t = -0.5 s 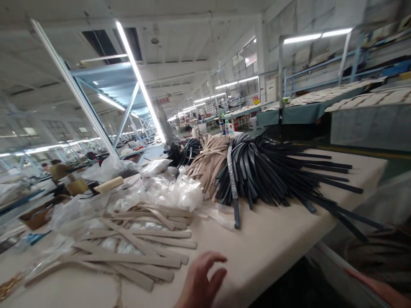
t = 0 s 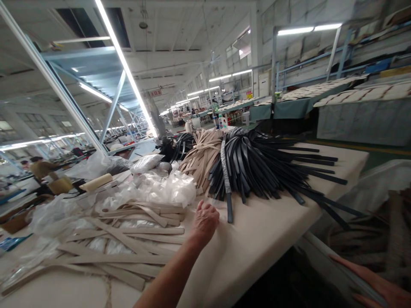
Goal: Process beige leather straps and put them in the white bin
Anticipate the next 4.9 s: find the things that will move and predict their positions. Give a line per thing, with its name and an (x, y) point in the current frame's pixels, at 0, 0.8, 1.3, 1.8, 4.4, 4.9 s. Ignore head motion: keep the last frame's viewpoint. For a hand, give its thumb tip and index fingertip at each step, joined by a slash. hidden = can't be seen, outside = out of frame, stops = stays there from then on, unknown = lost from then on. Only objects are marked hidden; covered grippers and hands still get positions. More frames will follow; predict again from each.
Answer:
clear plastic sleeve: (217, 209) (194, 277) (213, 292) (231, 293) hidden hidden
beige leather strap: hidden hidden hidden hidden (216, 187) (244, 253)
left hand: (217, 221)/(220, 222) outside/(197, 303) outside outside unknown

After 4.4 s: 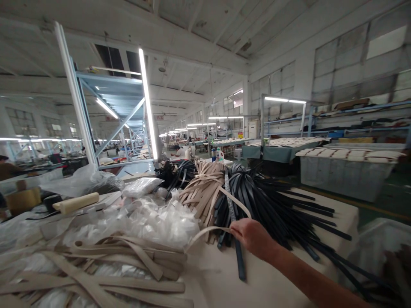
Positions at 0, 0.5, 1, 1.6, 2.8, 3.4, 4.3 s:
beige leather strap: (226, 228) outside hidden outside outside outside outside

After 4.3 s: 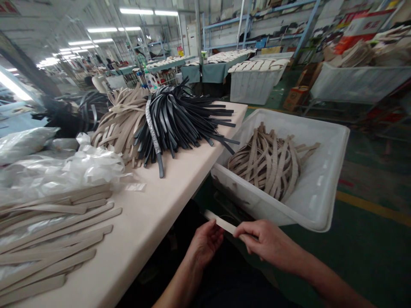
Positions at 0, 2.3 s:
clear plastic sleeve: (211, 216) (219, 222)
beige leather strap: (231, 229) (242, 265)
left hand: (214, 220)/(217, 222) (222, 215)/(220, 209)
right hand: (243, 237)/(233, 241) (278, 209)/(272, 219)

